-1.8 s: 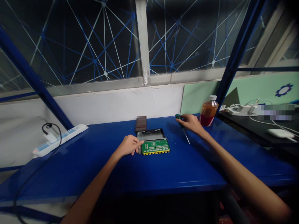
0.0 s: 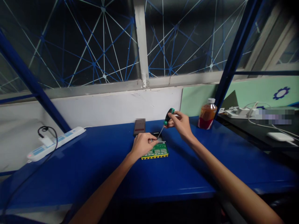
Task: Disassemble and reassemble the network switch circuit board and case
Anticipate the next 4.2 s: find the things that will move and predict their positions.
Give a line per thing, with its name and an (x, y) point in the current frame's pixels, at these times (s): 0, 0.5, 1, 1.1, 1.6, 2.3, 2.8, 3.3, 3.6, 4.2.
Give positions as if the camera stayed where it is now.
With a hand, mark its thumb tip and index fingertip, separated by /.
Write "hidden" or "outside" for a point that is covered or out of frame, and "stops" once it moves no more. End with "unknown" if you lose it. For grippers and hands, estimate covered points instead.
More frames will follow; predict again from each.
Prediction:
green and black screwdriver: (167, 121) (167, 120) (167, 120) (167, 120) (163, 123) (155, 129) stops
left hand: (158, 141)/(158, 141) (156, 138)/(157, 140) (156, 138)/(155, 141) (156, 138)/(155, 141) (153, 137)/(155, 136) (156, 149)/(155, 149) stops
right hand: (169, 113)/(169, 116) (170, 113)/(171, 115) (170, 115)/(170, 115) (170, 115)/(170, 115) (165, 119)/(164, 116) (155, 133)/(154, 126) (155, 135)/(154, 127) (152, 139)/(152, 126) (153, 138)/(151, 125) (152, 139)/(150, 126)

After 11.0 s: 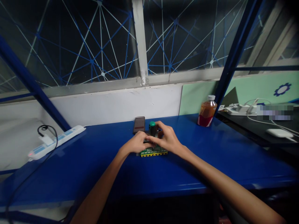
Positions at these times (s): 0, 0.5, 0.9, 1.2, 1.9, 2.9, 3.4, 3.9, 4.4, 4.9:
green and black screwdriver: (152, 130) (159, 123) (166, 119) (167, 118) (166, 118) (166, 119) (166, 119) (165, 119) (165, 120) (169, 118)
left hand: (154, 145)/(154, 146) (158, 155)/(157, 144) (159, 158)/(159, 142) (163, 157)/(160, 143) (164, 156)/(160, 142) (162, 160)/(161, 142) (163, 159)/(161, 142) stops
right hand: (149, 137)/(152, 128) (156, 127)/(160, 123) (162, 121)/(165, 119) (163, 121)/(166, 118) (163, 121)/(166, 119) (162, 122)/(164, 119) (162, 123)/(165, 119) (161, 123)/(165, 120) (162, 123)/(165, 120) (166, 121)/(168, 119)

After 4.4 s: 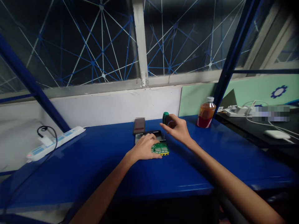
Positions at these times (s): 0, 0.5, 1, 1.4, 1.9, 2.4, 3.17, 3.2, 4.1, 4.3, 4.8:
green and black screwdriver: (165, 121) (169, 119) (173, 119) (172, 120) (173, 119) (172, 118) (170, 120) (170, 120) (165, 123) stops
left hand: (163, 158)/(161, 143) (162, 158)/(160, 143) (164, 156)/(161, 143) (164, 156)/(161, 143) (163, 151)/(161, 142) (162, 142)/(160, 139) (161, 141)/(161, 143) (161, 141)/(161, 143) (158, 144)/(163, 144) stops
right hand: (162, 124)/(165, 121) (166, 122)/(168, 120) (172, 122)/(174, 122) (171, 123)/(172, 123) (171, 121)/(172, 121) (169, 117)/(170, 114) (166, 120)/(168, 117) (166, 120)/(168, 117) (161, 126)/(168, 127) (160, 127)/(166, 127) (159, 128)/(162, 121)

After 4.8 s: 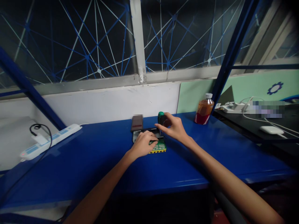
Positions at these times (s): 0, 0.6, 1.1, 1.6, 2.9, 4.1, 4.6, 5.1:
left hand: (157, 141)/(161, 142) (159, 142)/(161, 144) (159, 143)/(161, 143) (162, 147)/(161, 144) (158, 135)/(162, 135) stops
right hand: (157, 125)/(159, 118) (160, 124)/(159, 110) stops

